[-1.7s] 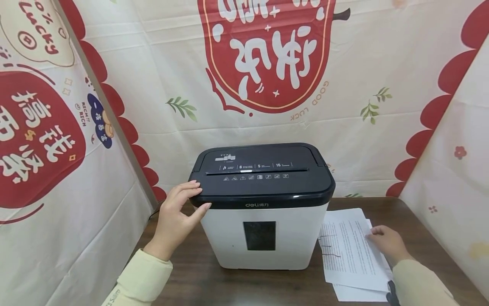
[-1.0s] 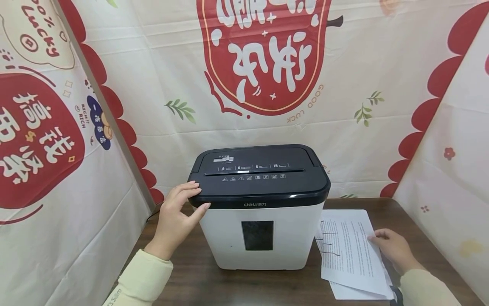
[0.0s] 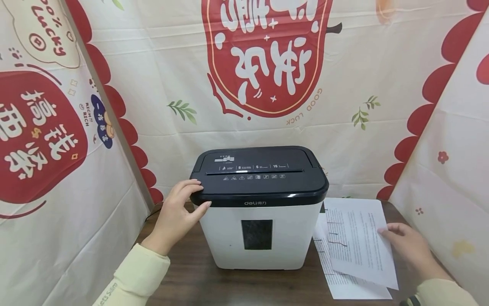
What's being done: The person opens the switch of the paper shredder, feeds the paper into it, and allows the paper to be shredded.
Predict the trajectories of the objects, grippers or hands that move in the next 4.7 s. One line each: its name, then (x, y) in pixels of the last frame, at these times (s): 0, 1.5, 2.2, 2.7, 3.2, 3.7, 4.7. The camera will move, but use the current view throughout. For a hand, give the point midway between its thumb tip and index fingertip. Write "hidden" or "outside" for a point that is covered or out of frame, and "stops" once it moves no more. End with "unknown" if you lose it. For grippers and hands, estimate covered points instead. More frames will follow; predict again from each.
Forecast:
printed sheet with dark red wavy mark: (360, 241) (385, 207) (396, 196) (387, 179) (347, 164) (313, 157) (272, 135)
left hand: (214, 197) (219, 194) (237, 187) (254, 178) (264, 164) (264, 143) (243, 127)
right hand: (390, 227) (427, 202) (449, 188) (439, 170) (399, 159) (361, 143) (313, 123)

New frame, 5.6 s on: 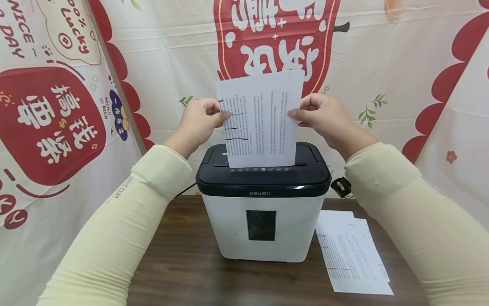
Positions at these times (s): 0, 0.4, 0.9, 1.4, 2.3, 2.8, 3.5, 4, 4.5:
printed sheet with dark red wavy mark: (261, 121) (254, 123) (254, 126) (252, 128) (250, 130) (249, 132) (251, 143) (251, 151) (251, 158)
left hand: (238, 115) (233, 117) (234, 121) (233, 127) (234, 129) (233, 130) (236, 142) (231, 148) (231, 154)
right hand: (296, 112) (289, 114) (287, 119) (285, 126) (282, 127) (281, 131) (283, 136) (284, 142) (283, 151)

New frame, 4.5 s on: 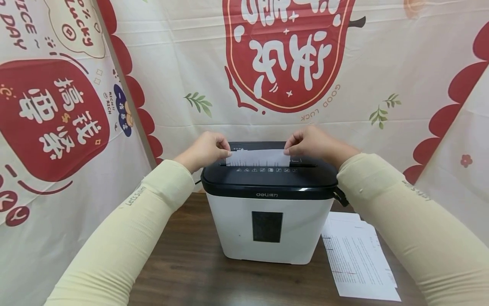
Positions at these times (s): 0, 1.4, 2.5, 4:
left hand: (238, 154) (228, 158) (214, 181) (212, 190)
right hand: (292, 151) (313, 143) (346, 154) (377, 214)

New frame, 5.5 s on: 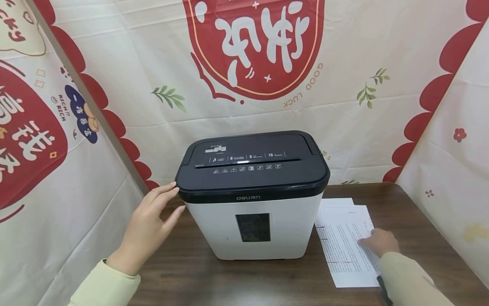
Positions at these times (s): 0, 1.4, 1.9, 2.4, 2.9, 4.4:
printed sheet with red and blue marks: (350, 244) (351, 245) (352, 246) (355, 249) (360, 249) (371, 234)
right hand: (374, 239) (378, 239) (381, 238) (385, 240) (392, 236) (411, 222)

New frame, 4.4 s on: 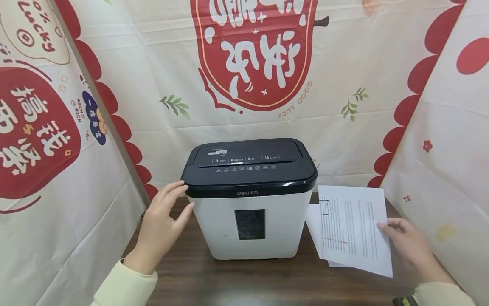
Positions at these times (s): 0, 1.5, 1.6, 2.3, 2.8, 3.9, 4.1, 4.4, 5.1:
printed sheet with red and blue marks: (354, 228) (376, 197) (375, 195) (334, 190) (302, 193) (273, 183) (275, 178) (275, 170) (257, 138)
left hand: (197, 197) (227, 194) (234, 193) (256, 187) (260, 185) (254, 176) (254, 171) (254, 160) (238, 129)
right hand: (388, 220) (417, 201) (419, 199) (374, 188) (341, 186) (315, 176) (315, 171) (315, 163) (296, 133)

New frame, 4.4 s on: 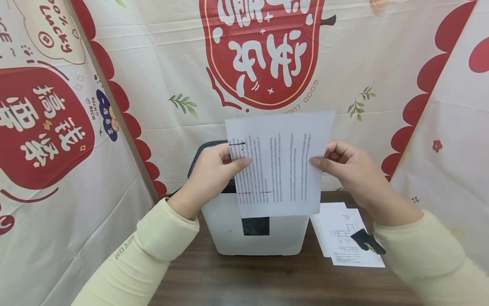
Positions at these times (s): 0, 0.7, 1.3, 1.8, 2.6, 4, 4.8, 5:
printed sheet with red and blue marks: (279, 166) (262, 135) (249, 121) (244, 118) (238, 118) (236, 125) (239, 131) (239, 133)
left hand: (259, 157) (244, 126) (233, 114) (229, 111) (225, 110) (225, 124) (227, 136) (227, 138)
right hand: (319, 160) (300, 130) (286, 118) (280, 114) (274, 113) (269, 123) (270, 131) (270, 133)

